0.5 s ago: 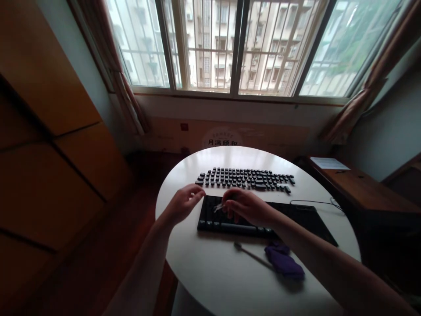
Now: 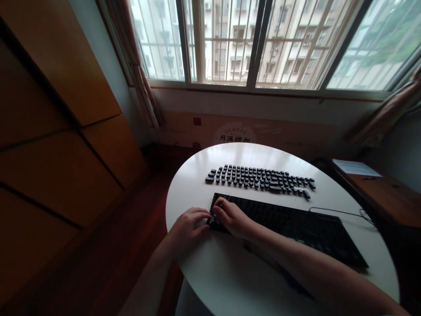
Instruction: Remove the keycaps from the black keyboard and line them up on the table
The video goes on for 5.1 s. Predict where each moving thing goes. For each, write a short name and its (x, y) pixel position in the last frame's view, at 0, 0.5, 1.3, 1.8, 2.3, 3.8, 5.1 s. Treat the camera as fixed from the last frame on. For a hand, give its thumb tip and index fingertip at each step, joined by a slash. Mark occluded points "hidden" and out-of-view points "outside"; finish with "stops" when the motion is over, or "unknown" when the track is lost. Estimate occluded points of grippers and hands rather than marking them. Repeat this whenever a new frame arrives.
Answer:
wire keycap puller: (218, 210) (215, 214) (219, 213) (214, 219) (222, 212) (234, 204) (233, 212)
small black keycap: (209, 222) (209, 222) (209, 222) (210, 220) (212, 218) (206, 185) (209, 184)
left hand: (208, 225)/(213, 219) (209, 223)/(214, 219) (207, 225)/(212, 219) (211, 226)/(214, 225) (210, 221)/(213, 219) (205, 186)/(207, 181) (218, 224)/(222, 222)
right hand: (214, 208)/(216, 212) (210, 222)/(211, 222) (215, 209)/(217, 214) (209, 227)/(212, 227) (217, 214)/(218, 217) (229, 203)/(231, 210) (225, 217)/(226, 219)

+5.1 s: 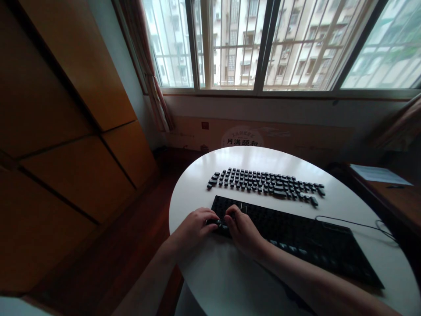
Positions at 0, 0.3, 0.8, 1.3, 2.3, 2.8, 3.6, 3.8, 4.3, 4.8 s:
wire keycap puller: (232, 215) (230, 215) (240, 216) (243, 209) (238, 214) (238, 216) (270, 209) (272, 209) (258, 221) (251, 234)
small black keycap: (219, 224) (217, 215) (215, 187) stops
small black keycap: (225, 227) (225, 227) (225, 227) (225, 227) (226, 225) (227, 215) (221, 186) stops
left hand: (216, 226)/(221, 224) (213, 218)/(216, 215) (215, 188)/(217, 185) (215, 189)/(217, 184) (218, 232)/(226, 222) (222, 215)/(225, 213) (220, 188)/(221, 186) (220, 188)/(222, 187) (235, 208)/(240, 207) (239, 220)/(244, 221)
right hand: (224, 220)/(224, 222) (228, 219)/(228, 221) (234, 216)/(236, 219) (236, 211)/(238, 216) (231, 217)/(232, 221) (235, 219)/(237, 220) (260, 213)/(263, 216) (262, 211)/(265, 216) (251, 223)/(253, 228) (248, 239)/(251, 240)

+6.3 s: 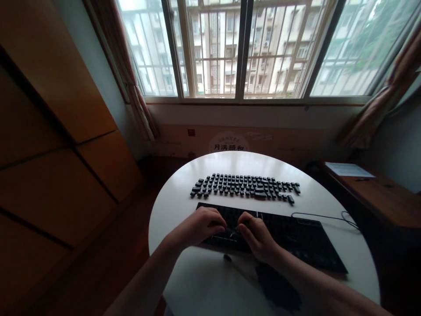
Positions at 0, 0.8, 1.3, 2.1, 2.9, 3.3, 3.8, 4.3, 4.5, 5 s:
wire keycap puller: (245, 225) (247, 226) (247, 226) (240, 231) (235, 228) (236, 224) (220, 219) (277, 194) (280, 197) (265, 201)
black spacebar keycap: (228, 236) (232, 239) (230, 237) (225, 237) (216, 236) (212, 236) (206, 236) (224, 243) (232, 241) hidden
left hand: (224, 230)/(227, 230) (223, 236)/(226, 234) (224, 236)/(227, 233) (223, 239)/(228, 233) (222, 241)/(229, 223) (214, 237)/(218, 230) (215, 240)/(219, 230) (235, 238)/(235, 231) (240, 242)/(237, 234) (236, 239)/(239, 237)
right hand: (239, 226)/(240, 231) (242, 233)/(242, 235) (241, 234)/(242, 235) (235, 233)/(238, 236) (229, 230)/(230, 231) (231, 229)/(231, 229) (218, 218)/(219, 219) (274, 192)/(273, 194) (275, 193)/(274, 196) (260, 207)/(250, 205)

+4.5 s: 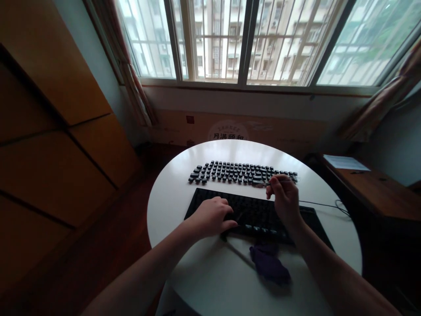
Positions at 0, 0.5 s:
wire keycap puller: (278, 183) (263, 187)
right hand: (273, 179)/(271, 182) (257, 192)/(247, 190)

